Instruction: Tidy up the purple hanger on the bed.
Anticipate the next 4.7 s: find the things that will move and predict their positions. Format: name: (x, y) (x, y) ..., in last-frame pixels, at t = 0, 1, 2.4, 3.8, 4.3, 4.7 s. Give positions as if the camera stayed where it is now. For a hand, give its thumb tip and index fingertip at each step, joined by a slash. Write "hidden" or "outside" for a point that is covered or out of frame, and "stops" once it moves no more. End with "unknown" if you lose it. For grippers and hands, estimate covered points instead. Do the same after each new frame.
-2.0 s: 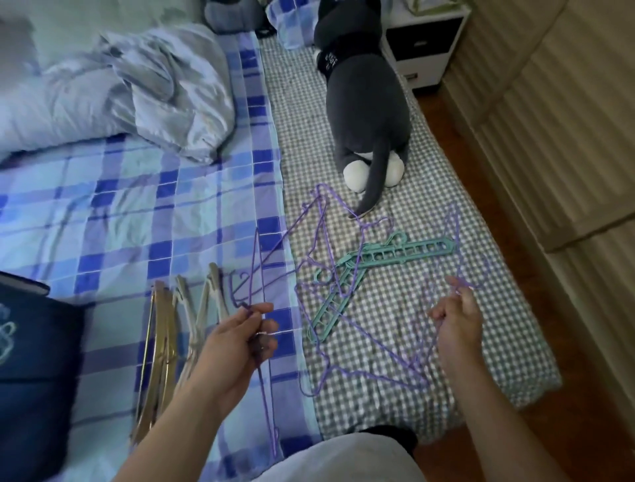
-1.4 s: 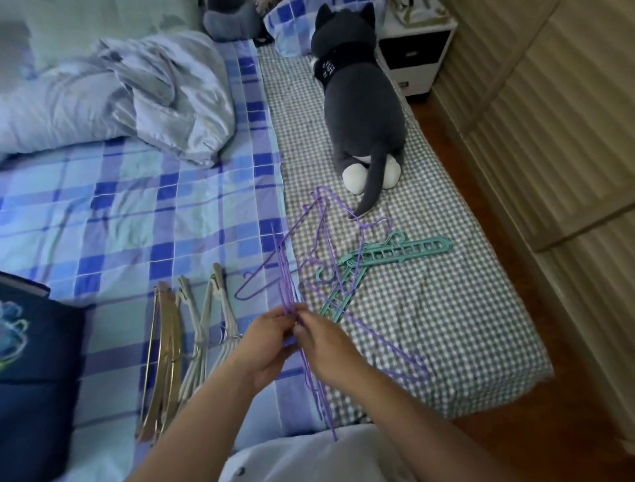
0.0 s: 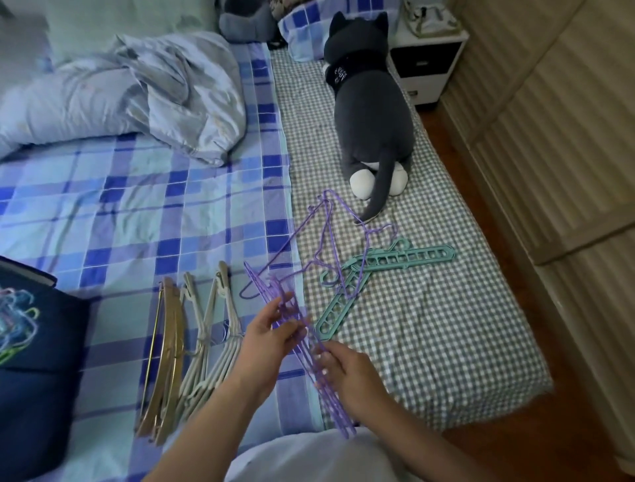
bunch of purple hangers: (301, 343) (257, 301) (263, 333) (209, 325) (299, 365) (328, 377)
left hand: (296, 324)/(297, 298) (240, 324)/(245, 296) (271, 318)/(288, 291) (226, 313)/(228, 304) (315, 323)/(319, 311) (329, 333)/(343, 302)
right hand: (323, 350)/(310, 354) (362, 280)/(362, 284) (359, 242)/(349, 241) (327, 214)/(328, 226) (316, 270)/(305, 298) (369, 303)/(359, 285)

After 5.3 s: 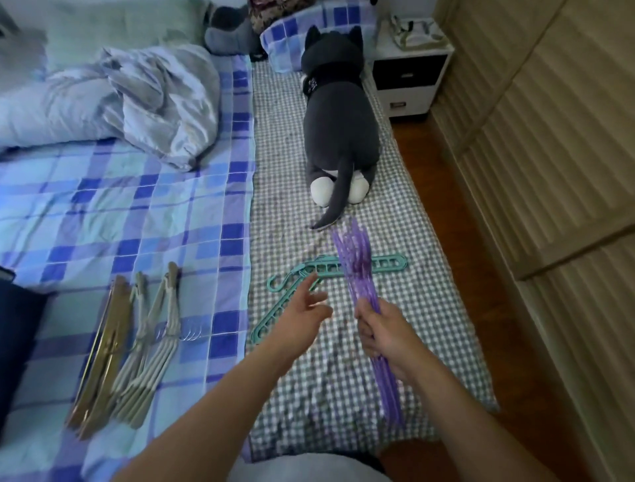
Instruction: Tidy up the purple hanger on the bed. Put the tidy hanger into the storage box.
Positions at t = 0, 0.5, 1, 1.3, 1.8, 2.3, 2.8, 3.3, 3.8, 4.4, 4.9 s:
bunch of purple hangers: (369, 308) (410, 268) (386, 271) (388, 280) (389, 287) stops
teal multi-slot hanger: (278, 308) (304, 288) (240, 319) (211, 345) (223, 337) (211, 302) (235, 338) (216, 259) (255, 300) (251, 313) (251, 313)
teal multi-slot hanger: (342, 264) (342, 264) (285, 272) (254, 284) (273, 302) (287, 265) (310, 280) (302, 234) (292, 292) (290, 307) (290, 307)
left hand: (325, 307)/(315, 277) (314, 294)/(290, 266) (246, 331)/(228, 325) (225, 354)/(201, 349) (236, 349)/(215, 330) (229, 289)/(185, 265) (250, 339)/(241, 330) (229, 237)/(221, 236) (267, 339)/(250, 313) (256, 375)/(249, 351) (29, 470)/(42, 452)
right hand: (361, 296)/(360, 315) (400, 270)/(400, 286) (374, 288)/(373, 294) (375, 300)/(375, 300) (308, 296)/(290, 264) (293, 262)/(294, 269) (313, 277)/(310, 282) (303, 231)/(298, 239) (303, 331)/(310, 306) (305, 350)/(311, 324) (131, 385)/(130, 376)

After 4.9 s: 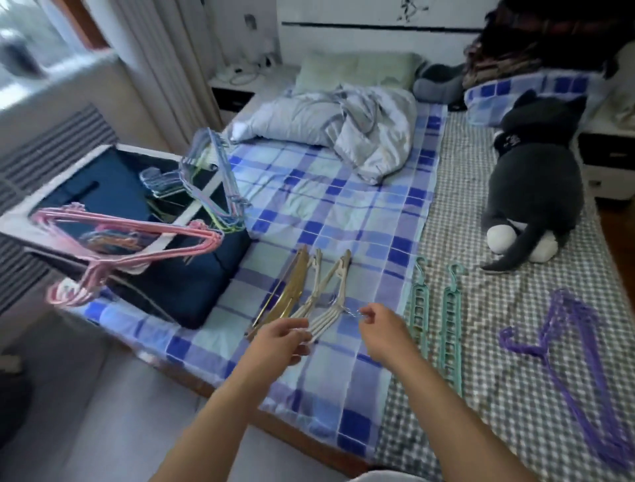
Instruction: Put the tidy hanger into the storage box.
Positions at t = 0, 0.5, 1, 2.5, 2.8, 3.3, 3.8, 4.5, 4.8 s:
bunch of pink hangers: (119, 246) (119, 246) (119, 240) (150, 242) (211, 235) (217, 142) (166, 151) (240, 216) (293, 272)
bunch of blue and green hangers: (203, 179) (203, 179) (203, 179) (203, 179) (203, 179) (203, 179) (203, 177) (226, 217) (228, 255)
left hand: (305, 338)/(311, 331) (23, 350)/(37, 339) (39, 286)/(55, 300) (163, 171)/(162, 159) (213, 143)/(236, 144) (142, 166)/(149, 185) (166, 174)/(169, 175) (242, 152)/(244, 144) (250, 193)/(260, 190)
right hand: (363, 319)/(358, 314) (155, 305)/(159, 297) (133, 261)/(130, 245) (172, 224)/(180, 225) (210, 214)/(202, 221) (191, 146)/(189, 154) (166, 161)/(144, 154) (236, 211)/(219, 217) (285, 254)/(276, 258)

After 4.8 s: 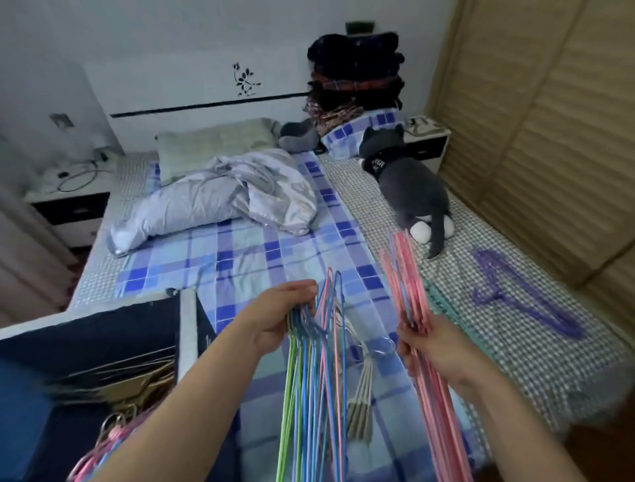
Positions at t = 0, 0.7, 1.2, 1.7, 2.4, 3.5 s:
bunch of pink hangers: (422, 343) (349, 350) (357, 349) (387, 339) (347, 362) (344, 338)
bunch of blue and green hangers: (314, 373) (307, 381) (314, 380) (307, 376) (301, 394) (278, 375)
left hand: (317, 295)/(318, 287) (334, 301)/(330, 278) (331, 323)/(328, 281) (300, 303)/(306, 286) (330, 317)/(318, 286) (333, 283)/(332, 188)
right hand: (400, 331)/(402, 340) (323, 351)/(318, 322) (333, 345)/(325, 314) (357, 333)/(358, 320) (315, 365)/(310, 341) (301, 324)/(277, 308)

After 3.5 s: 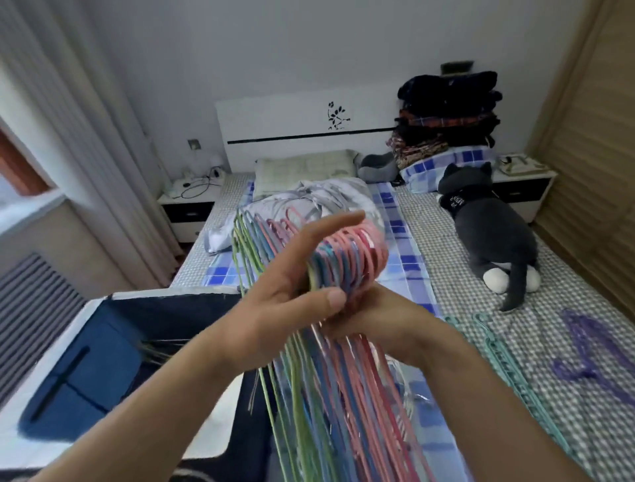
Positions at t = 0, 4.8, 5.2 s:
bunch of pink hangers: (352, 343) outside outside
bunch of blue and green hangers: (298, 363) outside outside
left hand: (343, 291)/(356, 220) outside outside
right hand: (325, 328)/(308, 310) outside outside

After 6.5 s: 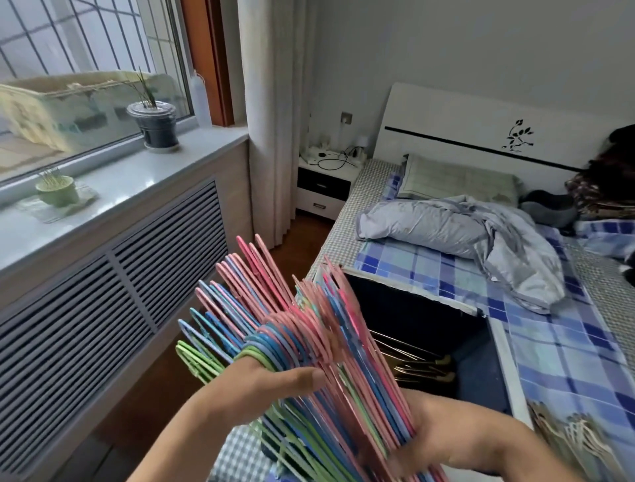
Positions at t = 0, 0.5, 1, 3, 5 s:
bunch of pink hangers: (298, 338) (298, 348) (296, 358) hidden hidden
bunch of blue and green hangers: (263, 378) (258, 388) (256, 403) hidden hidden
bunch of mixed pastel hangers: (367, 383) (370, 394) (379, 406) hidden hidden
left hand: (335, 371)/(289, 402) (319, 403)/(311, 401) (311, 394)/(283, 394) unknown
right hand: (386, 461)/(346, 403) (387, 438)/(347, 348) (377, 395)/(351, 377) unknown

